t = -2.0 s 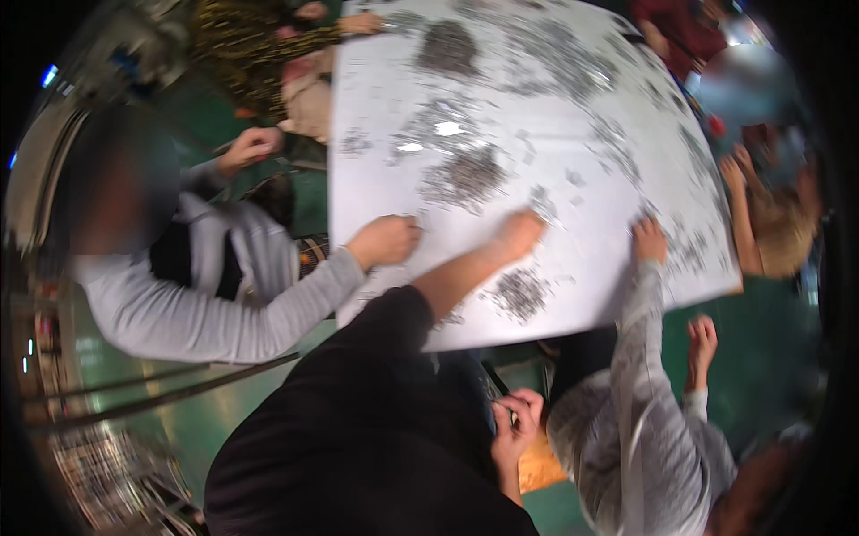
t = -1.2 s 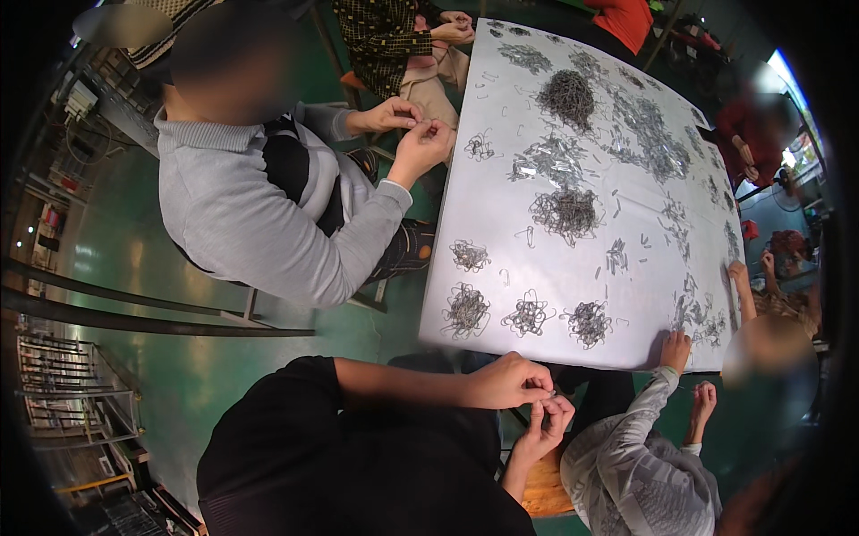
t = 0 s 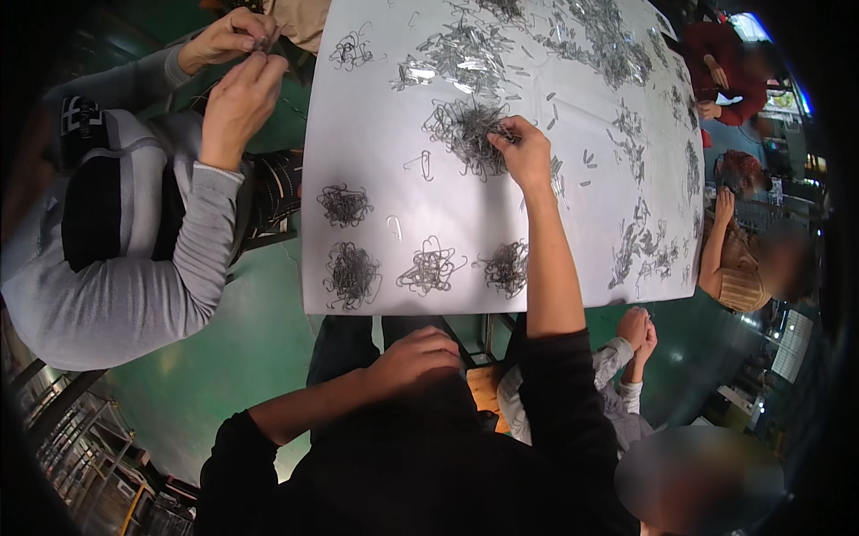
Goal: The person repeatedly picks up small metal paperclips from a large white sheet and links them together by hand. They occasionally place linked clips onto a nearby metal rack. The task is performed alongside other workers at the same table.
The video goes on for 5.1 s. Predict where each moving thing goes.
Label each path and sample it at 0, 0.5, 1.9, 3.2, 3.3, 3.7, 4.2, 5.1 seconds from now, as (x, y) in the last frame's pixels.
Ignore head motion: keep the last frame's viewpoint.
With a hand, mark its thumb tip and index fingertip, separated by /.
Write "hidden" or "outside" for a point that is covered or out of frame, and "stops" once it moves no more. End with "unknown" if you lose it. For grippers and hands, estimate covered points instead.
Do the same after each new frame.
chain of linked paperclips: hidden hidden (451, 383) (475, 375) stops
dark wire paperclip: (499, 130) (482, 155) (460, 386) hidden hidden hidden hidden hidden
small silver clip: hidden hidden hidden (508, 344) (504, 352) (478, 379) hidden hidden
dark wire paperclip: hidden hidden hidden hidden hidden hidden (490, 185) (478, 376)
left hand: (450, 373)/(458, 367) (447, 376)/(452, 370) (448, 380)/(454, 378) (506, 342)/(508, 335) (497, 356)/(500, 348) (468, 379)/(476, 375) (457, 375)/(462, 371) (462, 374)/(471, 374)
right hand: (498, 128)/(509, 118) (496, 174)/(486, 156) (463, 391)/(463, 390) (473, 380)/(479, 381) (471, 380)/(477, 380) (458, 378)/(465, 375) (495, 192)/(494, 189) (479, 381)/(477, 379)

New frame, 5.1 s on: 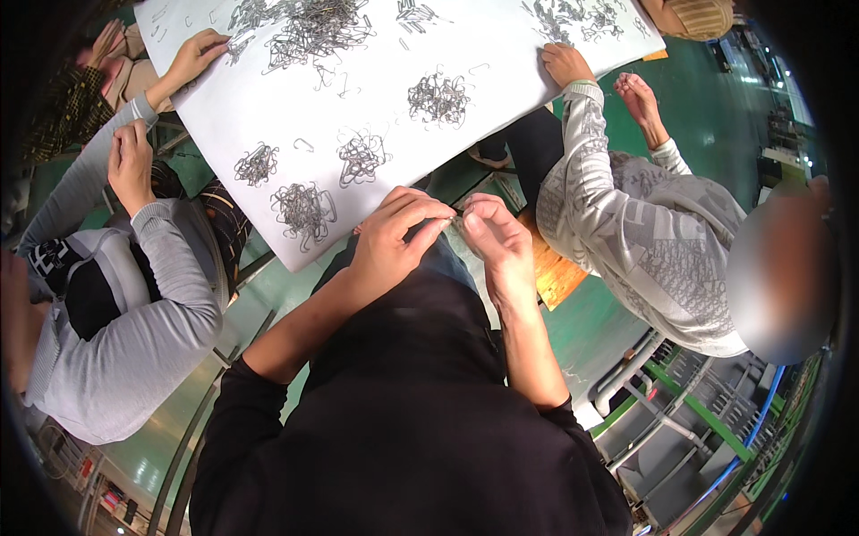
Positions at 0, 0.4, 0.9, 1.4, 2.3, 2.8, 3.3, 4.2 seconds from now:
chain of linked paperclips: (452, 220) (471, 202) (466, 189) (453, 203) hidden hidden (436, 224) (445, 213)
small silver clip: hidden hidden (403, 40) (455, 172) hidden hidden hidden hidden
dark wire paperclip: hidden hidden hidden hidden (336, 76) (383, 77) (408, 84) (473, 197)
left hand: (443, 223)/(449, 214) (447, 190)/(452, 171) (398, 55)/(395, 50) (452, 182)/(451, 176) (435, 212)/(434, 204) (444, 227)/(443, 219) (428, 227)/(430, 219) (437, 213)/(441, 202)
right hand: (465, 217)/(464, 216) (477, 212)/(482, 209) (476, 211)/(483, 208) (455, 207)/(463, 201) (341, 75)/(341, 74) (399, 76)/(391, 75) (406, 81)/(402, 84) (476, 214)/(470, 206)

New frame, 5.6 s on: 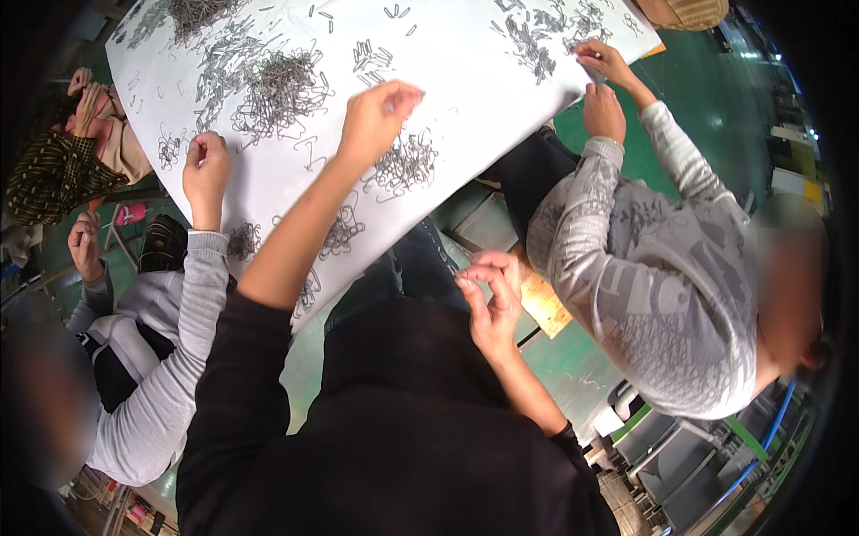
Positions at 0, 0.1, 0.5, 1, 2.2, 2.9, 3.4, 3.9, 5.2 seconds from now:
chain of linked paperclips: (444, 257) (439, 264) (413, 291) (395, 298) (410, 298) (431, 284) (445, 248) (422, 257) hidden
small silver clip: (420, 94) (426, 163) (413, 273) (392, 296) hidden hidden hidden hidden hidden
left hand: (413, 104)/(411, 96) (424, 169)/(423, 164) (407, 281)/(410, 276) (387, 300)/(386, 290) (400, 299)/(403, 292) (381, 114)/(378, 100) (401, 48)/(400, 40) (426, 246)/(423, 238) (382, 276)/(378, 278)
right hand: (460, 277)/(464, 273) (453, 275)/(457, 271) (415, 294)/(420, 288) (397, 295)/(400, 286) (423, 289)/(421, 289) (445, 299)/(449, 297) (443, 294)/(442, 286) (422, 274)/(424, 265) (405, 223)/(407, 212)

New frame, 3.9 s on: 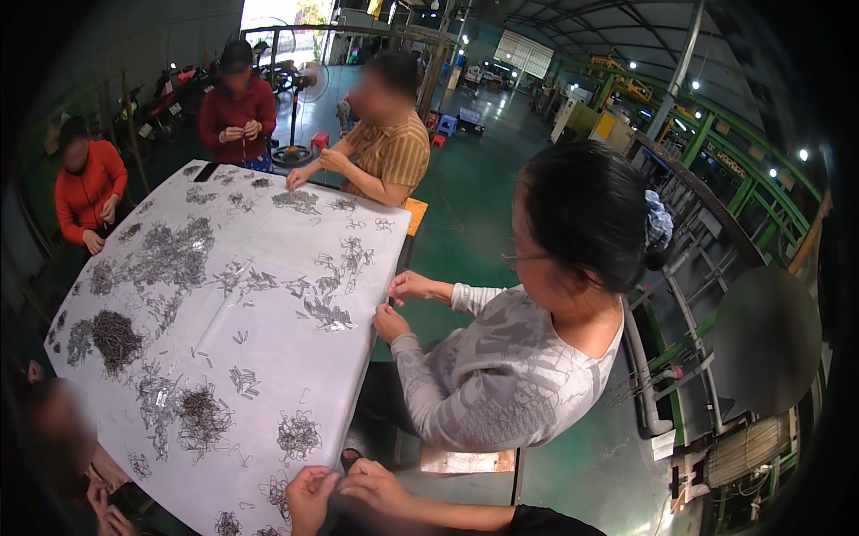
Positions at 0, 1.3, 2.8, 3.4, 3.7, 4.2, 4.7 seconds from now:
chain of linked paperclips: (337, 484) hidden (340, 512) (351, 493) (344, 480) (338, 481) (336, 515)
small silver clip: hidden hidden hidden hidden (248, 334) (254, 369) (326, 503)
left hand: (333, 476)/(328, 473) (318, 504)/(314, 505) (337, 515)/(334, 510) (276, 438)/(271, 430) (248, 339)/(244, 337) (254, 377)/(252, 372) (324, 510)/(325, 504)
right hand: (345, 494)/(342, 488) (314, 470)/(312, 464) (349, 511)/(350, 508) (359, 496)/(362, 492) (362, 491)/(361, 487) (354, 490)/(352, 486) (339, 516)/(338, 509)

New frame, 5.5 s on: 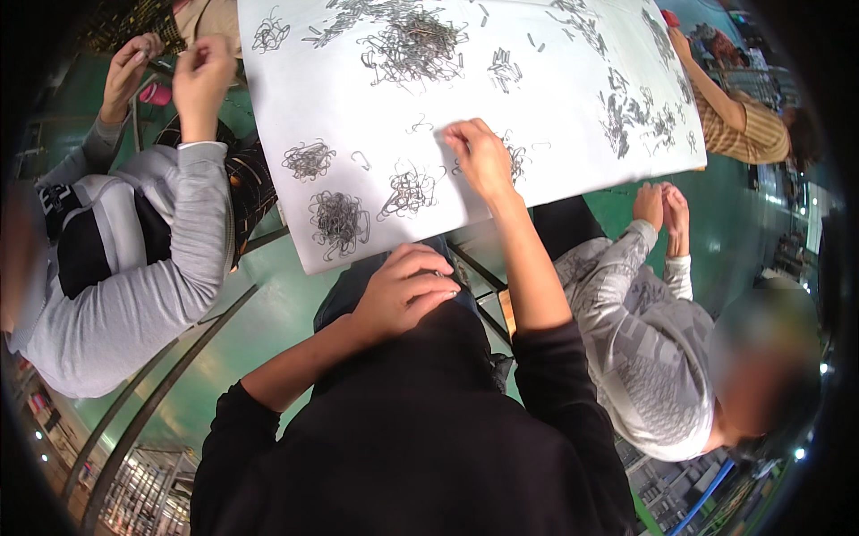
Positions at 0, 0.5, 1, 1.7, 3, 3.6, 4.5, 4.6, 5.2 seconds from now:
chain of linked paperclips: (456, 288) (459, 289) (461, 290) (475, 301) (482, 267) (469, 270) (447, 275) (446, 275) (457, 285)
dark wire paperclip: (444, 134) (468, 120) (441, 117) (486, 295) hidden hidden hidden hidden hidden
small silver clip: hidden hidden hidden hidden hidden (447, 126) (456, 265) (455, 265) hidden
left hand: (446, 294)/(453, 288) (452, 295)/(454, 286) (455, 292)/(460, 286) (465, 299)/(469, 295) (459, 71)/(458, 69) (453, 118)/(445, 115) (445, 268)/(453, 260) (444, 270)/(452, 261) (448, 290)/(454, 280)
right hand: (449, 141)/(450, 135) (471, 131)/(471, 131) (436, 124)/(436, 128) (484, 299)/(485, 297) (479, 286)/(483, 282) (443, 275)/(446, 268) (441, 280)/(446, 273) (441, 280)/(446, 273) (464, 78)/(463, 78)

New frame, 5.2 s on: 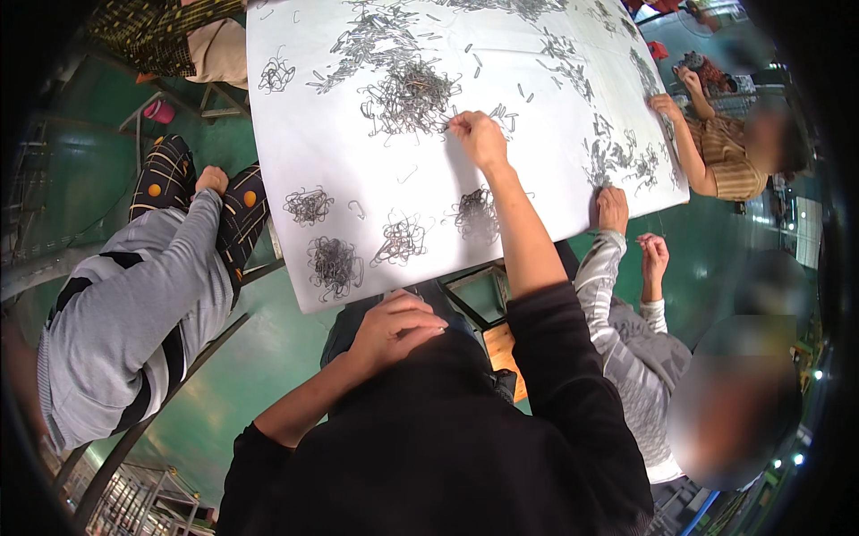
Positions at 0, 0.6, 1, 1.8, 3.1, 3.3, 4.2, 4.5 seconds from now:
chain of linked paperclips: (444, 328) (446, 327) (443, 327) (463, 328) (444, 326) (434, 330) (402, 312) (403, 319)
dark wire paperclip: (450, 123) (456, 133) (469, 184) hidden hidden hidden hidden hidden
dark wire paperclip: hidden hidden hidden hidden hidden hidden (439, 136) (465, 228)
left hand: (436, 333)/(441, 325) (440, 331)/(443, 322) (435, 328)/(442, 321) (450, 321)/(466, 305) (451, 312)/(456, 303) (436, 321)/(442, 311) (419, 349)/(428, 343) (434, 364)/(444, 359)
right hand: (456, 128)/(455, 128) (457, 138)/(456, 139) (471, 187)/(467, 188) (469, 335)/(477, 333) (447, 328)/(452, 324) (435, 331)/(443, 327) (432, 149)/(441, 150) (465, 229)/(460, 230)

